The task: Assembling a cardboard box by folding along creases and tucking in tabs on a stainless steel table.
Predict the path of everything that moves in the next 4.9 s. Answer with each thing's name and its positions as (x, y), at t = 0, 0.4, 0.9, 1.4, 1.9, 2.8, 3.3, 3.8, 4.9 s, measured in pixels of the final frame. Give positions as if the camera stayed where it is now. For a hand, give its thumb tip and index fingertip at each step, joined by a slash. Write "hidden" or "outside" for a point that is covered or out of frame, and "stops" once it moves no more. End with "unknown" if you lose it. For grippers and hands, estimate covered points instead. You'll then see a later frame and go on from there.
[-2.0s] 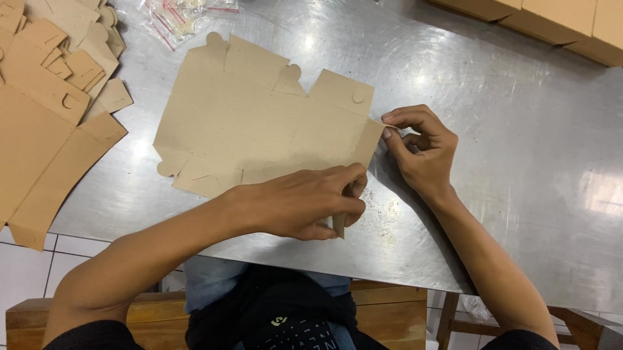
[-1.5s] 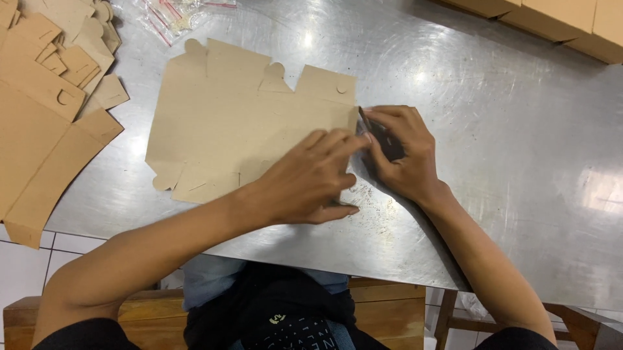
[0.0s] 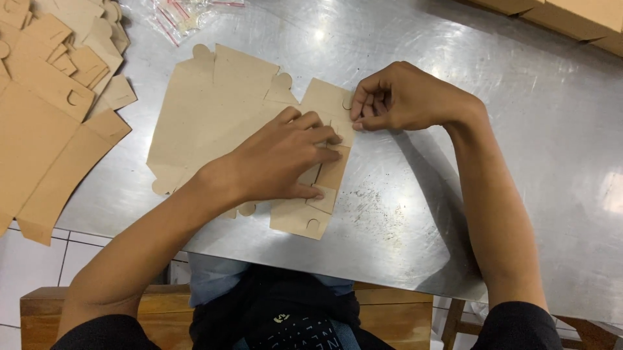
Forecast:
right hand: (357, 128)/(356, 126) (356, 130)/(362, 124) (356, 129)/(361, 117) (339, 126)/(358, 116) (344, 127)/(361, 117) (350, 127)/(364, 118) (338, 124)/(360, 117) (350, 129)/(361, 119) (334, 124)/(359, 120)

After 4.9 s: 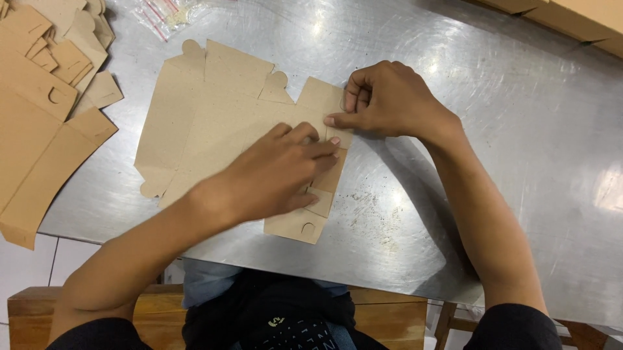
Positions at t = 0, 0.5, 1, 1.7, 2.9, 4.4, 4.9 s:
left hand: (313, 202)/(330, 165) (312, 202)/(333, 153) (314, 200)/(320, 153) (314, 198)/(307, 155) stops
right hand: (329, 123)/(355, 119) (352, 128)/(359, 119) (320, 221)/(297, 89) (297, 218)/(298, 86) (305, 218)/(296, 90) (316, 222)/(296, 93) (298, 208)/(295, 94)

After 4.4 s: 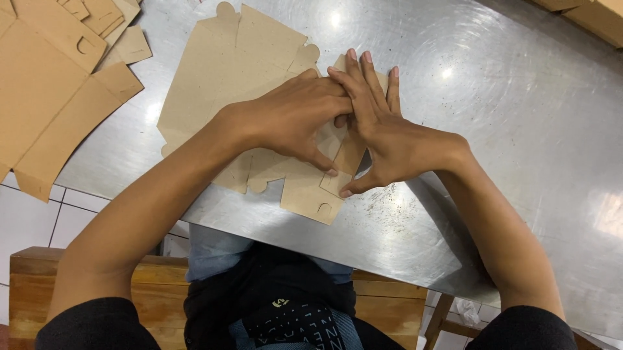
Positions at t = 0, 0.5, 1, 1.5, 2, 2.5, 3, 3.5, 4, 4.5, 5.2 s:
flat die-cut cardboard box blank: (267, 107) (267, 106) (270, 115) (272, 116) (281, 119) (283, 110) (285, 111) (286, 112) (287, 113) (289, 113) (333, 94)
left hand: (334, 178)/(335, 133) (332, 175)/(335, 132) (346, 188)/(352, 139) (371, 200)/(356, 150) (358, 228)/(383, 185) (373, 226)/(380, 199) (360, 222)/(375, 209) (362, 221)/(376, 211) (363, 221)/(379, 214) (361, 224)/(376, 215) (299, 204)/(312, 195)
right hand: (335, 202)/(331, 67) (319, 186)/(329, 68) (350, 204)/(348, 67) (414, 109)/(407, 100) (416, 106)/(425, 79) (417, 122)/(415, 87) (379, 97)/(392, 73) (382, 89)/(388, 70) (387, 88)/(391, 68) (392, 96)/(394, 85) (409, 166)/(408, 148)

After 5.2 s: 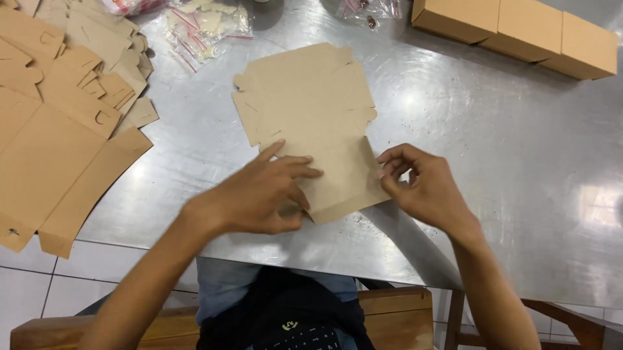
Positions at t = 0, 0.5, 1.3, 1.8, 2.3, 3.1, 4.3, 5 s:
left hand: (296, 223)/(307, 214) (356, 165)/(340, 142) (352, 172)/(344, 169) (351, 175)/(350, 170) (352, 183)/(351, 169) (346, 175)/(346, 170) (358, 173)/(345, 172) (354, 176)/(348, 173)
right hand: (383, 178)/(379, 163) (364, 162)/(355, 156) (362, 172)/(374, 98) (359, 139)/(374, 102) (364, 182)/(379, 96) (365, 176)/(382, 97) (356, 143)/(370, 102) (362, 185)/(368, 101)

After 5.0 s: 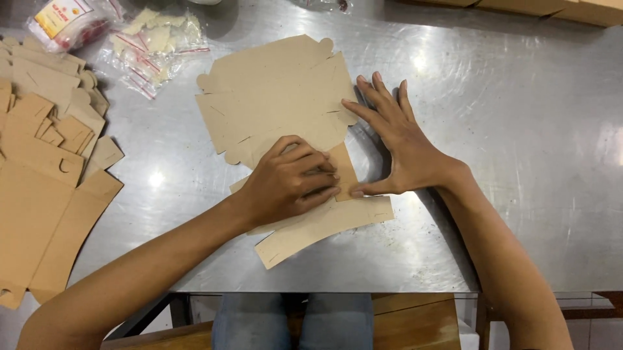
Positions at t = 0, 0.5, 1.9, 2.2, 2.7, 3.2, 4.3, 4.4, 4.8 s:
left hand: (341, 188)/(334, 184) (340, 187)/(334, 185) (339, 182)/(333, 185) (339, 183)/(332, 185) (330, 188)/(334, 185) (244, 215)/(273, 127) (237, 235)/(272, 120) (236, 230)/(272, 117) (270, 188)/(266, 104)
right hand: (350, 196)/(344, 102) (345, 177)/(350, 93) (353, 189)/(347, 101) (351, 191)/(345, 100) (345, 154)/(353, 96) (340, 154)/(301, 119) (249, 224)/(252, 223) (256, 222)/(257, 222) (295, 211)/(292, 211)

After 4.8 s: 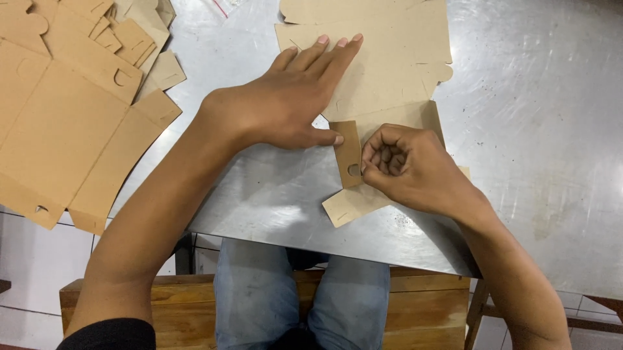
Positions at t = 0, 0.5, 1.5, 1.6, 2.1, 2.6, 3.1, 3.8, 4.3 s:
left hand: (340, 142)/(358, 43) (340, 140)/(355, 48) (333, 127)/(355, 36) (335, 126)/(355, 33) (341, 167)/(362, 37) (343, 188)/(368, 53) (340, 176)/(369, 57) (335, 133)/(359, 49) (342, 172)/(365, 51)
right hand: (366, 171)/(365, 170) (354, 155)/(358, 119) (345, 157)/(341, 137) (345, 161)/(340, 120) (357, 160)/(348, 93) stops

